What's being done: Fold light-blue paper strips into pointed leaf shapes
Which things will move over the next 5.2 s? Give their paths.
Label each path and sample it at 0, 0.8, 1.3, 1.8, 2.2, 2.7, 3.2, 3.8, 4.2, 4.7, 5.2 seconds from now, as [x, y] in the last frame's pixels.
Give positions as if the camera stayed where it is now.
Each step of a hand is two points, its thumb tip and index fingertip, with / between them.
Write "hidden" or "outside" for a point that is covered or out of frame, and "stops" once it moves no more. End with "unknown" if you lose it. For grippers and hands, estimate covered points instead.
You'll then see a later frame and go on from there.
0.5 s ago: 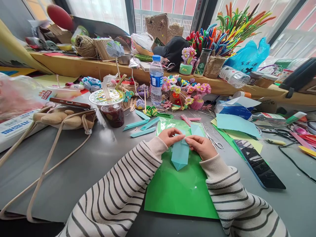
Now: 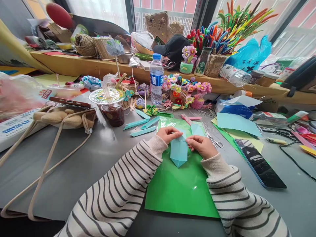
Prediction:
light-blue folded paper strip with pointed end: [179, 151] [181, 149] [180, 151] [188, 125] [178, 126] [181, 125] [185, 128] [184, 126] stops
left hand: [184, 134]/[180, 135] [185, 136]/[180, 136] [188, 142]/[185, 141] [170, 115]/[176, 121] [185, 135]/[182, 135] [183, 132]/[179, 134] [185, 135]/[181, 137] [186, 140]/[182, 133] [186, 140]/[180, 128] [186, 140]/[180, 130] [186, 141]/[181, 130]
right hand: [186, 140]/[186, 142] [186, 137]/[186, 141] [187, 137]/[188, 140] [197, 130]/[200, 132] [189, 134]/[190, 136] [193, 135]/[192, 127] [186, 141]/[183, 139] [187, 135]/[186, 136] [187, 135]/[187, 136] [187, 135]/[191, 129] [184, 137]/[188, 141]

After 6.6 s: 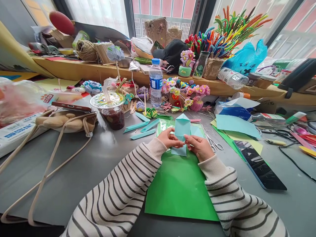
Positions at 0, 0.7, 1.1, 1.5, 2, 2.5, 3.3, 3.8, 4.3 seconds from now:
left hand: [186, 145]/[180, 134] [186, 138]/[181, 136] [183, 137]/[180, 137] [184, 137]/[180, 139] [184, 137]/[178, 140] [185, 140]/[181, 140] [184, 137]/[178, 140] [186, 138]/[180, 141] [185, 139]/[179, 143]
right hand: [185, 137]/[185, 142] [184, 139]/[186, 145] [181, 142]/[185, 146] [181, 142]/[184, 148] [180, 143]/[184, 148] [180, 144]/[185, 149] [181, 142]/[181, 148] [181, 143]/[182, 149] [182, 143]/[185, 151]

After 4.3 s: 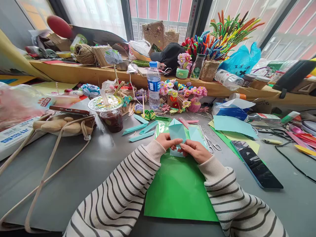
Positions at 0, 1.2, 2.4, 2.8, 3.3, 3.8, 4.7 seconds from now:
light-blue folded paper strip with pointed end: [177, 132] [181, 130] [188, 130] [185, 134] [182, 138] [181, 141] [182, 142]
left hand: [183, 141]/[178, 144] [186, 142]/[182, 146] [180, 134]/[176, 140] [179, 133]/[176, 135] [180, 133]/[178, 135] [180, 134]/[181, 135] [181, 138]/[180, 137]
right hand: [181, 144]/[183, 152] [187, 137]/[187, 144] [199, 129]/[193, 136] [193, 135]/[196, 138] [189, 138]/[188, 136] [188, 138]/[185, 134] [188, 137]/[184, 139]

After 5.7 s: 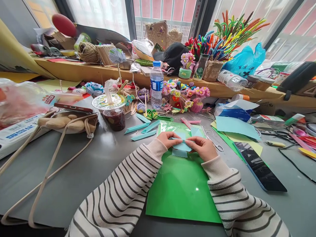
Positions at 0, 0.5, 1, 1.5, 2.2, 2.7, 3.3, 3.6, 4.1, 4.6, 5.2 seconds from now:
light-blue folded paper strip with pointed end: [182, 145] [182, 145] [182, 145] [183, 146] [183, 145] [184, 143] [184, 139] [184, 141] [185, 147] [182, 135] [182, 137]
left hand: [184, 141]/[181, 140] [184, 139]/[181, 141] [183, 140]/[181, 141] [182, 137]/[182, 140] [182, 137]/[180, 139] [181, 136]/[179, 138] [177, 132]/[177, 134] [179, 134]/[178, 137] [186, 145]/[183, 145] [183, 135]/[177, 139] [184, 139]/[179, 137]
right hand: [186, 142]/[186, 141] [186, 143]/[186, 143] [185, 142]/[185, 143] [186, 141]/[187, 144] [187, 141]/[188, 143] [190, 139]/[190, 141] [193, 135]/[193, 138] [193, 136]/[193, 139] [191, 137]/[193, 143] [187, 142]/[187, 137] [187, 143]/[187, 141]

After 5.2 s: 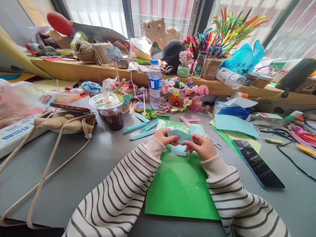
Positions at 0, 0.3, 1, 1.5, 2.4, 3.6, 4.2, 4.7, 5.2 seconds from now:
right hand: [185, 142]/[186, 140] [188, 138]/[188, 141] [187, 139]/[183, 136] [187, 140]/[182, 136] [189, 137]/[184, 135] [190, 136]/[186, 137] [187, 140]/[184, 138] [187, 138]/[185, 138] [185, 142]/[186, 142]

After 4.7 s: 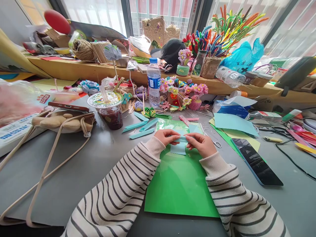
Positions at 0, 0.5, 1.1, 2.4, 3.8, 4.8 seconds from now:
light-blue folded paper strip with pointed end: [182, 139] [179, 136] [180, 140] [184, 148] [179, 135] [179, 136]
left hand: [182, 138]/[181, 136] [180, 137]/[176, 129] [183, 136]/[177, 133] [186, 146]/[182, 132] [182, 140]/[175, 127] [182, 141]/[177, 131]
right hand: [187, 137]/[184, 137] [184, 140]/[185, 141] [182, 141]/[186, 146] [180, 139]/[183, 143] [182, 141]/[184, 143] [183, 141]/[184, 143]

